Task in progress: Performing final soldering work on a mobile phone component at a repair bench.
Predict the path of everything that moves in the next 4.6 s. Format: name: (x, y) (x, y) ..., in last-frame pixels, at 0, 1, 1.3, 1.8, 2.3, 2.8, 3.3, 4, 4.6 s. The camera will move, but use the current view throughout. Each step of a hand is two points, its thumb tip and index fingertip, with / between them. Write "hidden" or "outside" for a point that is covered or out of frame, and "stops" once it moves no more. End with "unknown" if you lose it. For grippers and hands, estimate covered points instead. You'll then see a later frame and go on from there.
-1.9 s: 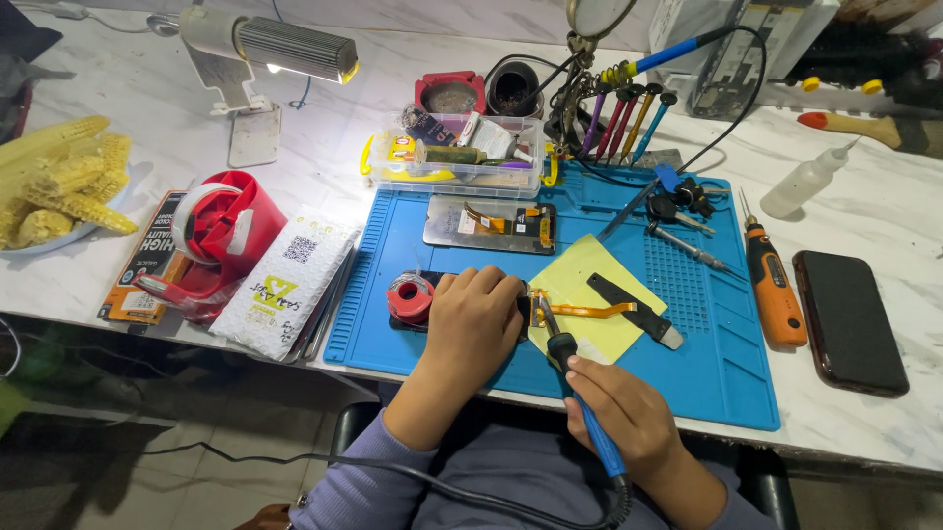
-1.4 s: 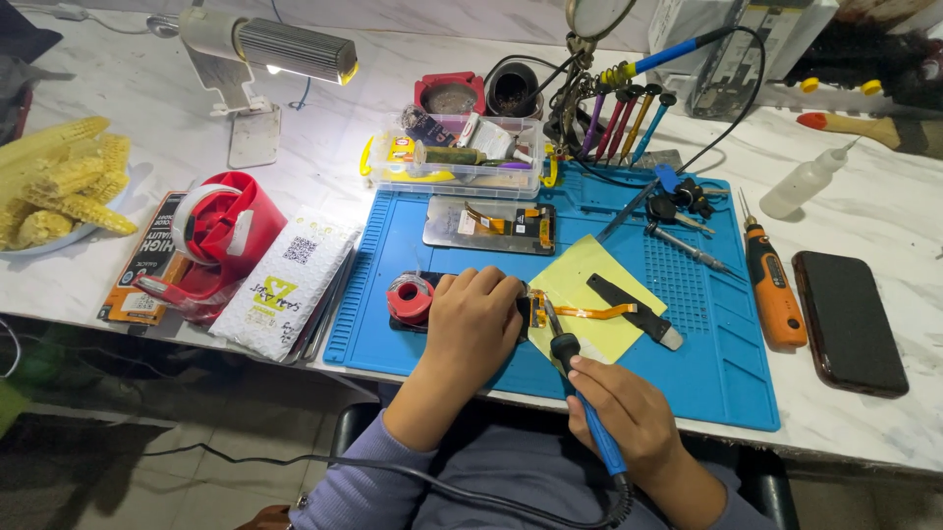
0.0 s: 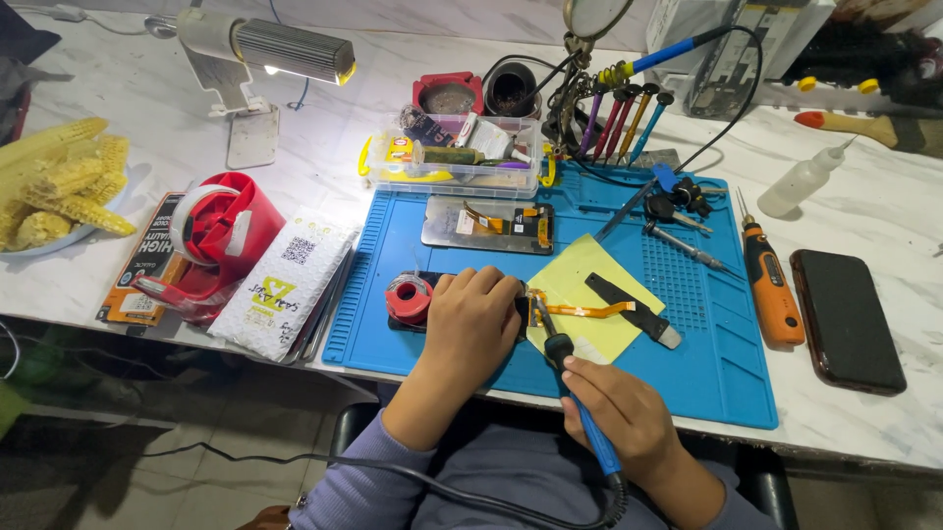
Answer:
blue-handled soldering iron: (573, 384) (580, 387) (580, 387) (581, 386) (582, 388) (585, 406) (583, 408) (581, 418) (579, 404)
left hand: (507, 301)/(511, 298) (506, 303)/(512, 297) (522, 305)/(532, 291) (524, 302)/(522, 308) (511, 297)/(519, 299) stops
right hand: (561, 401)/(565, 376) (570, 401)/(571, 377) (568, 401)/(570, 377) (570, 402)/(571, 378) (571, 400)/(570, 378) (576, 421)/(574, 398) (573, 421)/(571, 403) (572, 433)/(570, 414) (568, 417)/(568, 397)

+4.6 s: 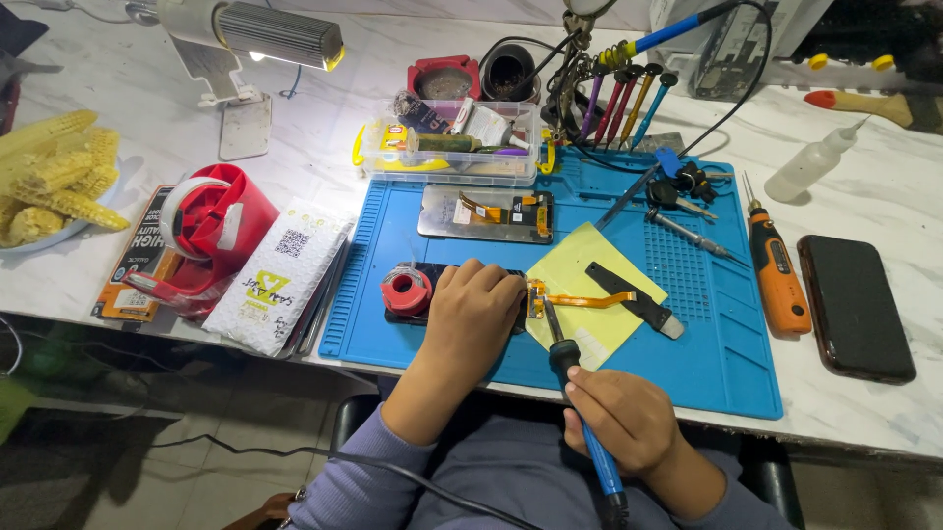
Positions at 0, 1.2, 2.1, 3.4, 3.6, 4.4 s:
left hand: (518, 284)/(514, 294) (531, 287)/(522, 294) (527, 290)/(522, 293) (513, 293)/(514, 293) (512, 294)/(512, 295) (499, 296)/(497, 299)
right hand: (567, 411)/(568, 391) (566, 408)/(564, 390) (568, 409)/(566, 390) (564, 406)/(563, 387) (568, 407)/(565, 389) (549, 403)/(555, 381)

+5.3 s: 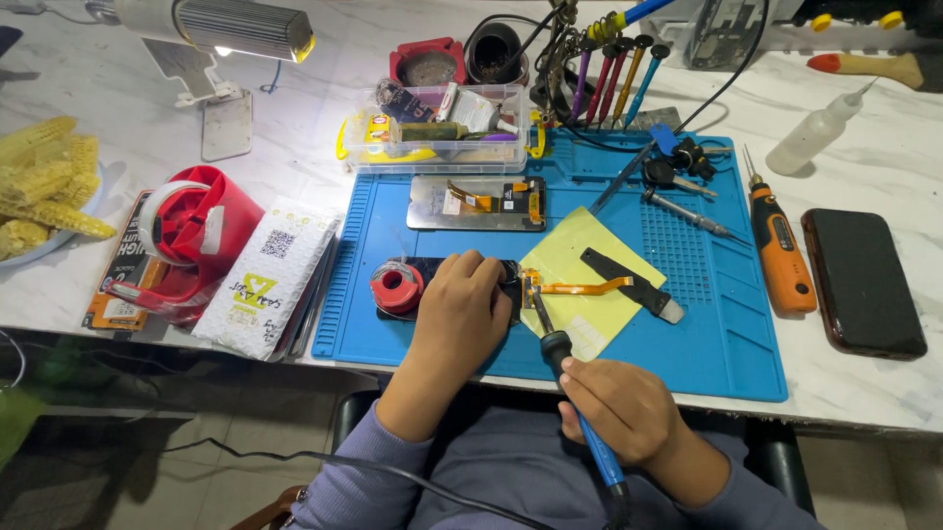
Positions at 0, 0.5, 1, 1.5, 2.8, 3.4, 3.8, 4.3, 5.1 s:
blue-handled soldering iron: (572, 387) (563, 385) (562, 391) (569, 391) (575, 409) (566, 386) (572, 402) (578, 397) (565, 381)
right hand: (563, 402)/(562, 381) (551, 400)/(552, 378) (549, 408)/(552, 389) (559, 407)/(558, 385) (571, 428)/(566, 403) (555, 401)/(556, 379) (563, 420)/(561, 398) (575, 417)/(569, 390) (555, 397)/(556, 374)

